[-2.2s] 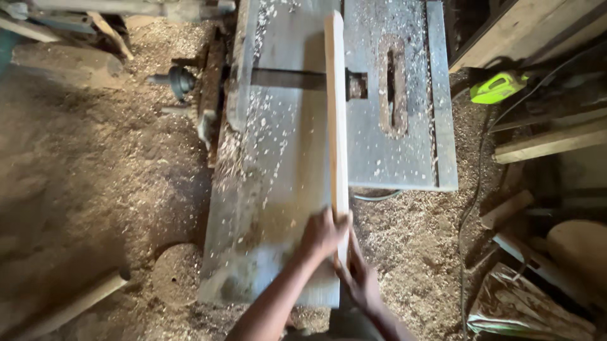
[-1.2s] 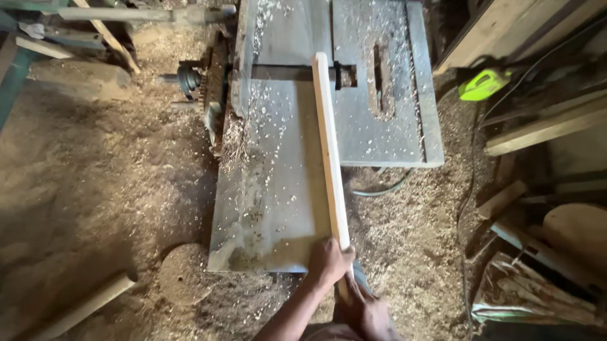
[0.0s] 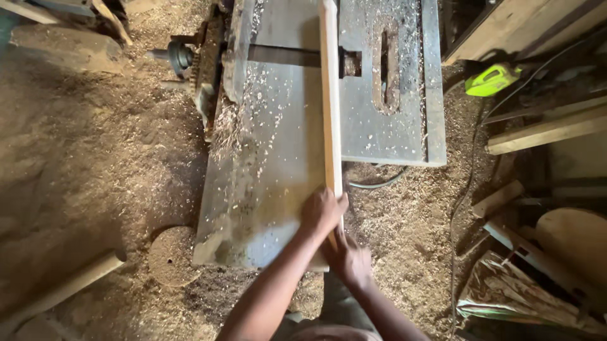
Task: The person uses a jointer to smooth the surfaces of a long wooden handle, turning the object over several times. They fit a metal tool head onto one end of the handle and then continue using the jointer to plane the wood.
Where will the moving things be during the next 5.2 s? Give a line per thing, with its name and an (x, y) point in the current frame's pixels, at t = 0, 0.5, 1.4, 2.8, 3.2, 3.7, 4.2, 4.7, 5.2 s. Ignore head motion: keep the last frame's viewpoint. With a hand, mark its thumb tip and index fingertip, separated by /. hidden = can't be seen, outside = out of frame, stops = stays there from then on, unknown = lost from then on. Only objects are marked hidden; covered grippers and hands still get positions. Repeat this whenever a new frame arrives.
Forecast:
long pale wooden handle: (331, 118) (337, 141) (332, 132) (327, 156) (325, 103) (322, 57) (331, 168) (324, 38) (328, 137)
left hand: (343, 195)/(331, 204) (352, 213)/(339, 222) (346, 213)/(331, 215) (339, 227)/(329, 234) (338, 161)/(328, 172) (336, 131)/(322, 132) (346, 242)/(330, 242) (339, 106)/(327, 115) (342, 211)/(328, 214)
right hand: (326, 245)/(340, 219) (347, 264)/(359, 235) (328, 269)/(340, 240) (329, 284)/(343, 257) (331, 215)/(347, 188) (323, 173)/(335, 149) (341, 281)/(353, 252) (323, 145)/(333, 123) (327, 261)/(338, 235)

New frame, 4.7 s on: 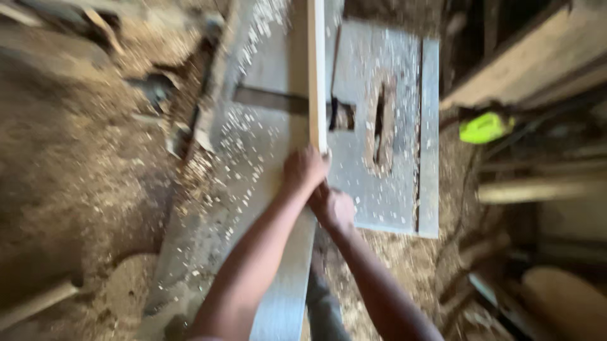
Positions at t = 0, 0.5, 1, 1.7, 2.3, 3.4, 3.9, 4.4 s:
long pale wooden handle: (317, 81) (312, 189) (316, 180) (309, 139) (314, 157) (314, 192) (318, 111) (310, 233)
left hand: (327, 155)/(313, 162) (320, 276)/(304, 277) (324, 261)/(312, 263) (320, 206)/(305, 205) (321, 224)/(307, 234) (321, 267)/(308, 273) (323, 181)/(310, 183) (313, 329)/(299, 334)
right hand: (306, 194)/(319, 172) (298, 330)/(313, 303) (312, 314)/(329, 279) (296, 266)/(317, 234) (307, 282)/(325, 249) (310, 330)/(323, 299) (304, 222)/(317, 200) outside

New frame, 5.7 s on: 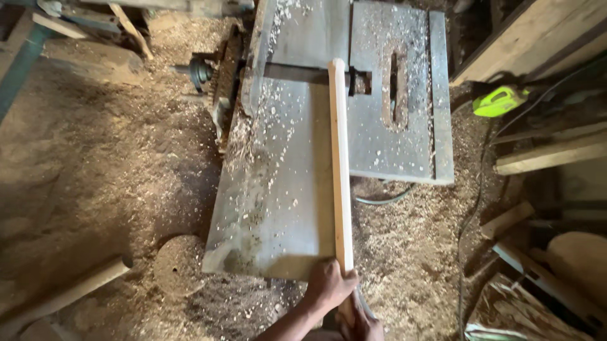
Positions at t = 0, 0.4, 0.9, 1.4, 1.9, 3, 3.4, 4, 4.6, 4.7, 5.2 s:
long pale wooden handle: (341, 188) (338, 75) (335, 123) (341, 133) (334, 69) (337, 51) (331, 116) (338, 93) (335, 144) (337, 172) (340, 65)
left hand: (350, 268)/(343, 279) (347, 145)/(340, 155) (346, 200)/(333, 207) (350, 207)/(339, 216) (342, 130)/(332, 141) (324, 124)/(315, 130) (345, 175)/(329, 179) (352, 154)/(337, 162) (354, 215)/(339, 211) (355, 248)/(342, 239) (347, 128)/(332, 135)
right hand: (343, 305)/(353, 282) (335, 177)/(349, 156) (329, 238)/(340, 222) (339, 249)/(359, 218) (327, 172)/(339, 154) (331, 120)/(342, 91) (326, 229)/(341, 198) (337, 198)/(353, 173) (339, 269)/(349, 237) (344, 301)/(354, 270) (336, 162)/(348, 141)

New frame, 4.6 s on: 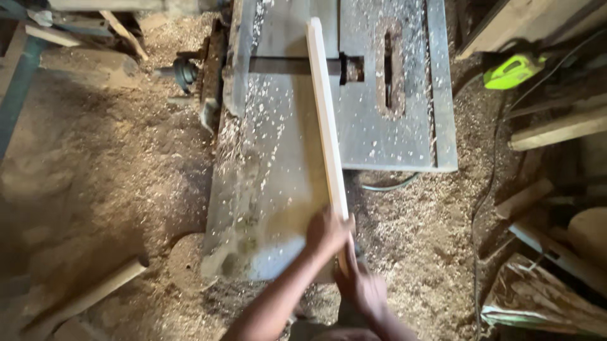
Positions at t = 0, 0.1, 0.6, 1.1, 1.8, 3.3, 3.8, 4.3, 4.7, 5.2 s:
long pale wooden handle: (329, 144) (332, 173) (328, 60) (331, 156) (323, 48) outside (479, 62) outside (519, 40) outside
left hand: (352, 217)/(337, 213) (354, 252)/(341, 242) (341, 126)/(326, 134) (353, 223)/(338, 226) (327, 119)/(313, 126) outside (579, 161)/(581, 154) outside outside outside
right hand: (341, 272)/(350, 239) (348, 305)/(355, 274) (331, 161)/(343, 139) (343, 281)/(352, 250) (327, 134)/(339, 105) outside (599, 164)/(590, 159) (547, 83)/(545, 82) (529, 61)/(528, 69) outside

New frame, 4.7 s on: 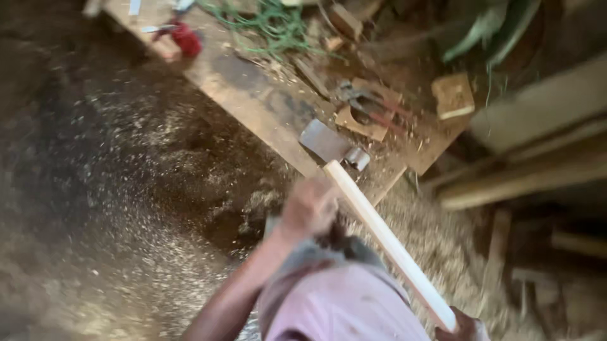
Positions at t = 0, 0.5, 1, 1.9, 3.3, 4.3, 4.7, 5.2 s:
long pale wooden handle: (391, 246) (304, 277) (285, 276) (349, 303) (422, 287) (392, 279) (300, 257) (215, 281)
metal tool head: (332, 145) (350, 165) (353, 177) (437, 235) (581, 292) (535, 267) (450, 193) (355, 157)
left hand: (339, 205)/(341, 196) (328, 167)/(346, 150) (322, 190)/(349, 162) (415, 232)/(430, 218) (524, 259)/(573, 256) (482, 264)/(517, 236) (418, 224)/(449, 197) (335, 172)/(352, 150)
right hand: (433, 321)/(434, 306) outside (205, 340)/(229, 338) outside (337, 331)/(348, 326) (320, 336)/(333, 332) (240, 323)/(254, 329) (165, 266)/(164, 275)

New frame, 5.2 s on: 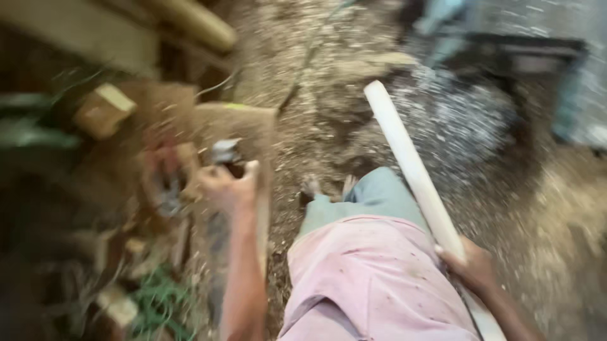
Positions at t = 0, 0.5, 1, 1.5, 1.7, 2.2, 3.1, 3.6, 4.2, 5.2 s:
long pale wooden handle: (427, 199) (477, 164) (558, 159) outside outside outside (576, 34) outside outside (570, 24)
metal tool head: (228, 157) (245, 180) (245, 180) hidden hidden hidden hidden hidden hidden hidden
left hand: (254, 165)/(225, 164) (498, 214)/(482, 204) outside/(588, 158) outside/(605, 91) outside/(604, 61) outside/(603, 79) (589, 116)/(556, 133) (580, 77)/(548, 98) outside/(565, 20) (588, 112)/(560, 130)
right hand: (442, 252)/(451, 247) (468, 263)/(492, 243) (535, 266)/(531, 250) (561, 159)/(535, 152) outside/(568, 127) outside/(595, 139) (544, 170)/(569, 145) (552, 110)/(579, 86) outside (535, 158)/(556, 146)

